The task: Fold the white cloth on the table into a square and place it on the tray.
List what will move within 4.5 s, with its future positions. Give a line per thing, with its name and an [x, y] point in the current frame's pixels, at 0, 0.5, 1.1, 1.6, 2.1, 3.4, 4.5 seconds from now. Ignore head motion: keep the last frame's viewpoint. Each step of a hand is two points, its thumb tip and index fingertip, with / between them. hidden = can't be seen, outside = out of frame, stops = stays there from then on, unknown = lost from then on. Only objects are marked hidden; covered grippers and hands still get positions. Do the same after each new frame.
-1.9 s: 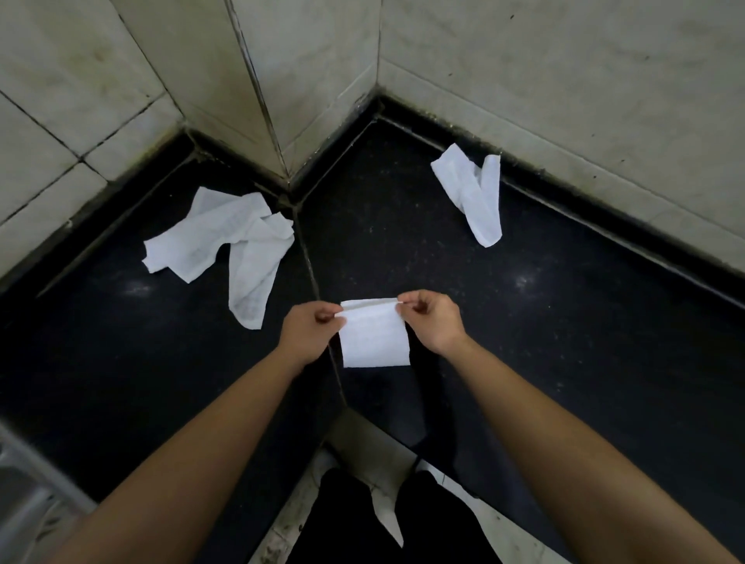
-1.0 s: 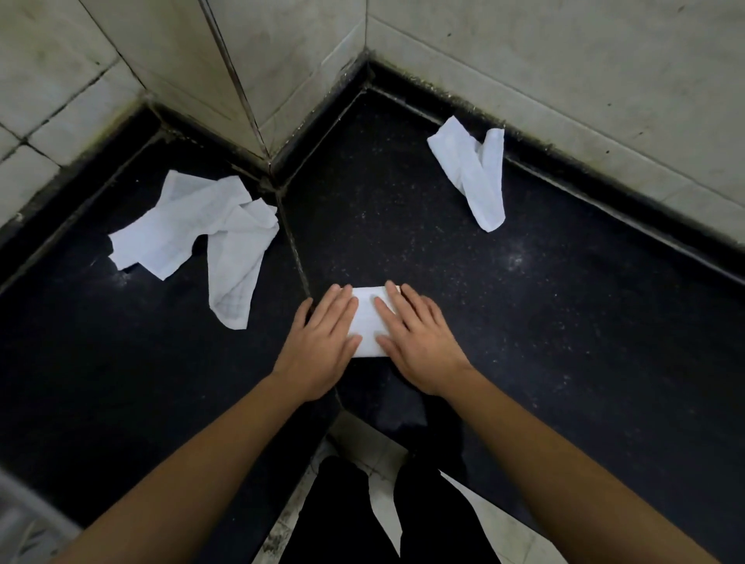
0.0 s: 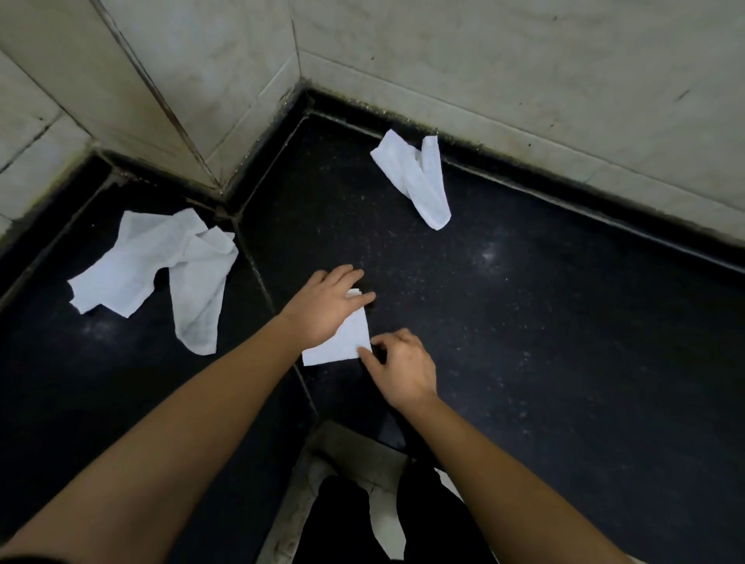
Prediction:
white cloth: [340, 333] [334, 348] [368, 305] outside outside outside outside
left hand: [333, 303]/[373, 284] [334, 309]/[353, 300] [341, 281]/[346, 272] outside outside outside outside
right hand: [362, 346]/[374, 339] [367, 345]/[372, 345] [424, 280]/[420, 285] outside outside unknown

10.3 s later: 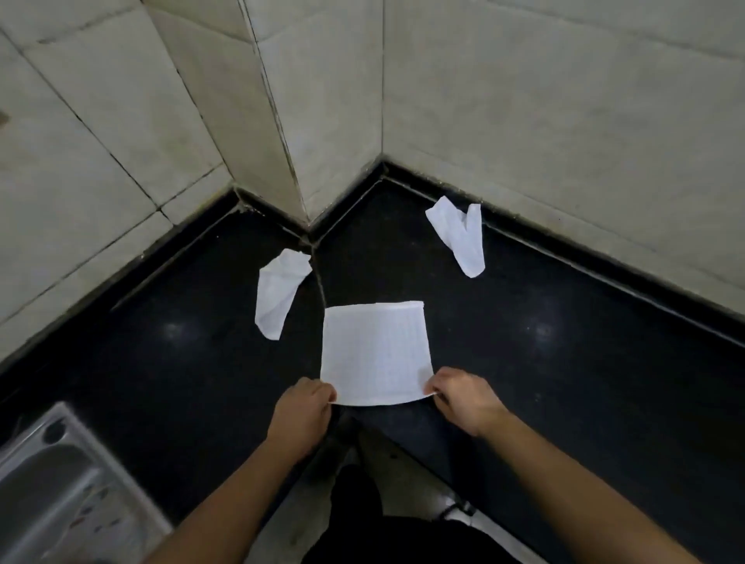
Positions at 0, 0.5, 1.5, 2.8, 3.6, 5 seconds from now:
white cloth: [375, 354] [376, 370] [374, 348] [379, 357] [400, 306] [383, 356]
left hand: [320, 418]/[326, 408] [325, 417]/[331, 415] [325, 326]/[318, 316] [397, 321]/[422, 301] [401, 262]/[405, 260] [363, 383]/[361, 381]
right hand: [438, 392]/[428, 391] [435, 410]/[428, 407] [417, 318]/[423, 307] [425, 357]/[438, 350] [443, 282]/[445, 271] [404, 378]/[414, 383]

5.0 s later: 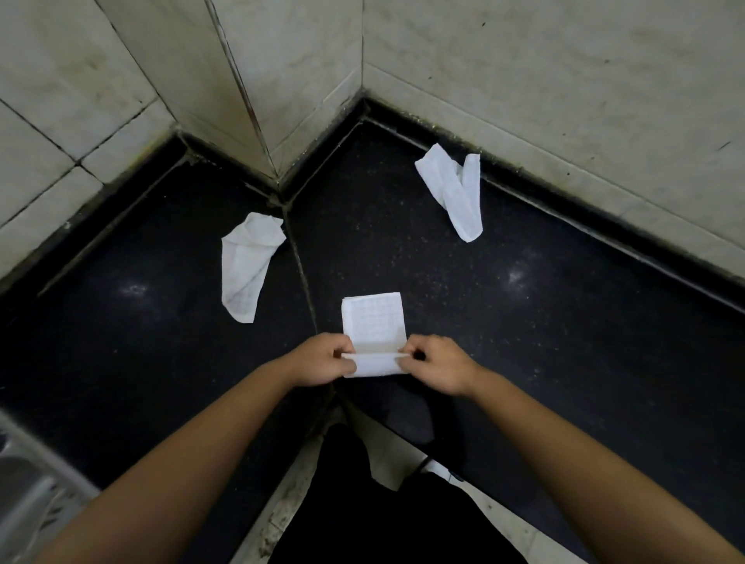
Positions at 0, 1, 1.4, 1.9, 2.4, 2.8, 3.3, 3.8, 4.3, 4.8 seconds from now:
white cloth: [374, 335] [373, 318] [377, 314] [375, 316] [374, 316] [375, 327] [390, 314] [548, 405] outside outside
left hand: [353, 368]/[351, 366] [350, 303]/[347, 298] [348, 292]/[339, 291] [359, 337]/[358, 296] [368, 298]/[362, 270] [381, 298]/[403, 291] [377, 300]/[387, 285] [523, 359]/[520, 357] outside outside
right hand: [399, 361]/[411, 366] [403, 295]/[401, 298] [406, 294]/[408, 294] [392, 334]/[395, 296] [396, 328]/[417, 313] [396, 343]/[405, 343] [418, 320]/[423, 310] [594, 395]/[573, 383] outside outside

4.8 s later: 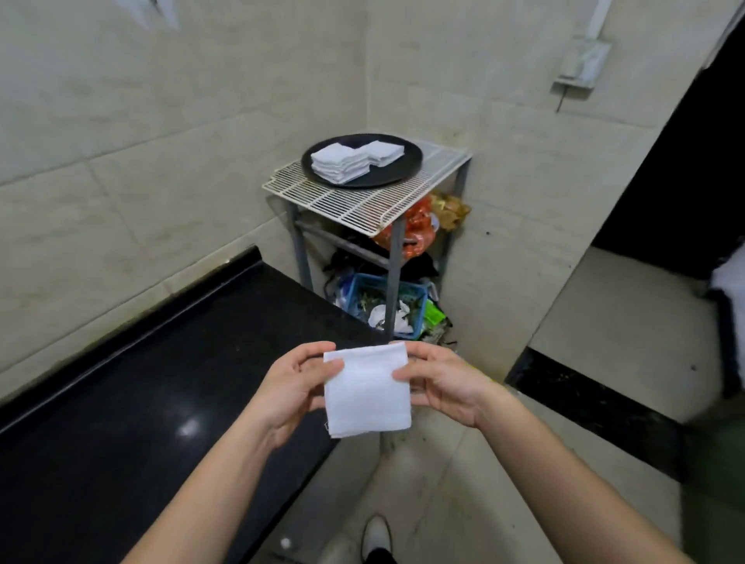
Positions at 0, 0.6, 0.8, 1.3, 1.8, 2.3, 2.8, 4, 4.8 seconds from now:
white cloth: [367, 390] [405, 181] [405, 151] [392, 127] [388, 137] [388, 133] [403, 117] hidden hidden
left hand: [340, 364]/[336, 350] [384, 170]/[378, 162] [381, 146]/[374, 138] [368, 130]/[351, 127] [363, 139]/[350, 135] [381, 144]/[374, 153] [327, 140]/[295, 126] unknown
right hand: [395, 378]/[384, 355] [423, 177]/[418, 167] [415, 149]/[412, 139] [394, 124]/[390, 120] [384, 136]/[381, 132] [392, 144]/[383, 144] [346, 115]/[335, 99] outside unknown

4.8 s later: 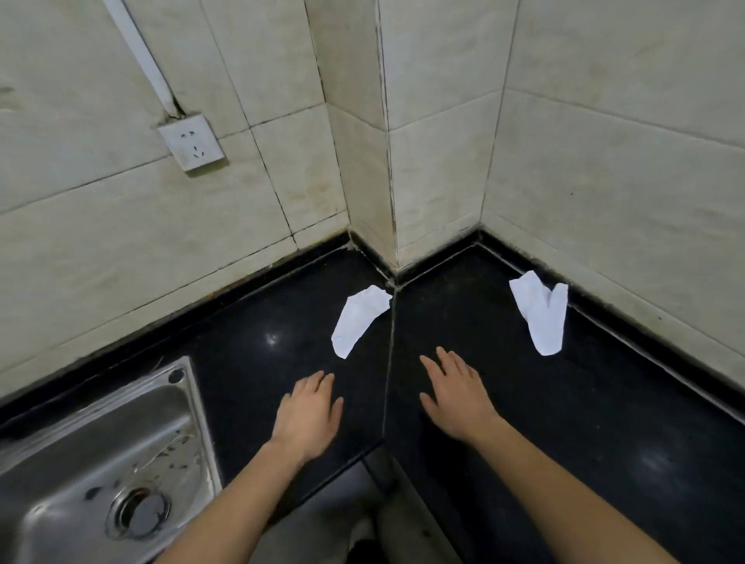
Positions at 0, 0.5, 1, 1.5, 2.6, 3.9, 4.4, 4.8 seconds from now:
white cloth: [359, 319] [359, 316] [341, 314] [357, 331] [365, 400] [365, 393] [363, 395] [374, 394]
left hand: [342, 396]/[331, 371] [337, 367]/[337, 362] [310, 319]/[308, 319] [310, 287]/[313, 289] [314, 446]/[316, 441] [323, 377]/[317, 366] [335, 406]/[336, 379] [352, 377]/[360, 357]
right hand: [422, 389]/[426, 349] [378, 342]/[376, 322] [348, 311]/[353, 316] [393, 316]/[395, 314] [423, 439]/[421, 438] [404, 369]/[411, 356] [380, 406]/[387, 376] [409, 399]/[431, 395]

